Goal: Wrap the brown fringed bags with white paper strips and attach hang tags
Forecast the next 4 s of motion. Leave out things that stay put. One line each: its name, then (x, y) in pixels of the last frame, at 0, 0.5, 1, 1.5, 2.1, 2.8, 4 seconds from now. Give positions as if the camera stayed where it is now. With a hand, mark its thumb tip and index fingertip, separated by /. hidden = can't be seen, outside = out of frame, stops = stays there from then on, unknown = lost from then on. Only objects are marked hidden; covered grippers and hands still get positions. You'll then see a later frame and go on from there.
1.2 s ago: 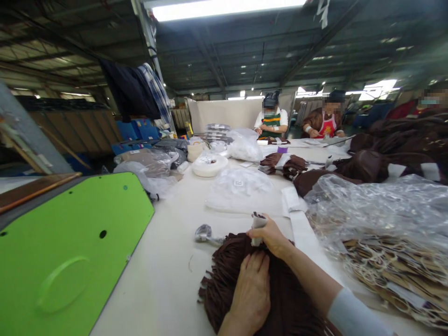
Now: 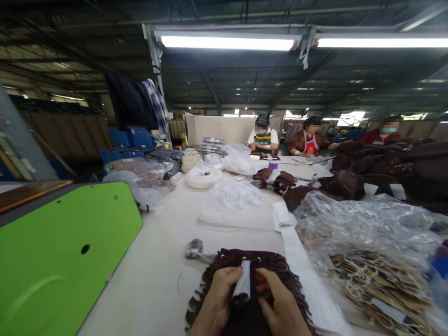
brown fringed bag: (249, 297) (247, 296) (250, 298) (250, 307) (254, 314) (252, 306) (254, 319)
small white paper tassel wrap: (243, 283) (249, 248) (253, 239) (257, 242) (267, 250) (252, 306) (252, 305)
left hand: (248, 267)/(249, 280) (246, 266)/(253, 279) (242, 276)/(243, 255) (245, 272)/(241, 252) (245, 273)/(243, 253) (244, 285)/(252, 283) outside/(253, 322)
right hand: (265, 300)/(254, 272) (247, 257)/(248, 250) (253, 240)/(247, 241) (254, 240)/(252, 242) (262, 251)/(258, 249) (264, 307)/(245, 296) outside/(258, 320)

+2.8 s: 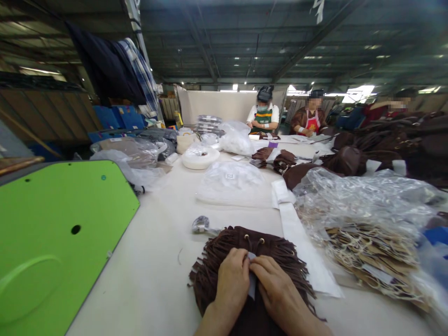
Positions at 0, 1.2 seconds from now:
brown fringed bag: (251, 275) (253, 287)
left hand: (243, 257)/(250, 256) outside/(252, 289)
right hand: (262, 276)/(244, 268) (270, 325)/(257, 288)

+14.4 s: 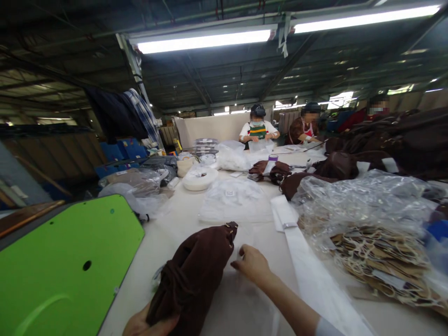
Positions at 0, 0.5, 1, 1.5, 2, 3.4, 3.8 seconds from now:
brown fringed bag: hidden hidden (224, 280) (229, 278) (230, 284) (246, 313) (245, 311)
long white paper strip: hidden hidden (245, 314) (250, 322) (252, 326) (238, 238) (238, 238)
right hand: (234, 264)/(235, 257) (229, 244)/(226, 239) (259, 226)/(256, 231) outside/(235, 304) outside/(248, 320) unknown

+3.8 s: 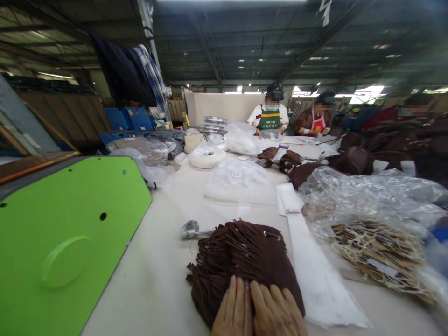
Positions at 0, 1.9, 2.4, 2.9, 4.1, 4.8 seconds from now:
brown fringed bag: (246, 273) hidden hidden (246, 261) (247, 262) (246, 259)
long white paper strip: (244, 213) (243, 205) (240, 180) (242, 250) (246, 261) (245, 251)
right hand: (259, 294)/(248, 278) (239, 191)/(244, 195) (239, 184)/(240, 185) (253, 288)/(244, 283) (256, 294)/(247, 296) (262, 311)/(249, 305)

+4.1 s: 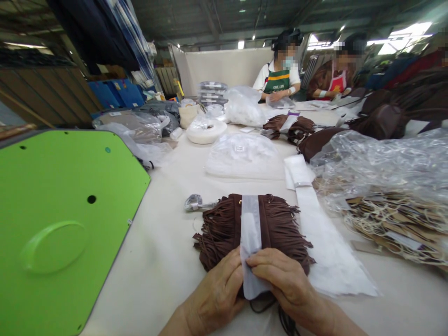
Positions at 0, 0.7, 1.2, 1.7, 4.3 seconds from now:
long white paper strip: (251, 241) (250, 230) (253, 236) (255, 226) (258, 220)
left hand: (246, 286)/(255, 264) (253, 289)/(259, 260) (247, 284)/(260, 261) (240, 272)/(264, 255) (237, 260)/(261, 253)
right hand: (262, 274)/(252, 275) (269, 289)/(255, 282) unknown

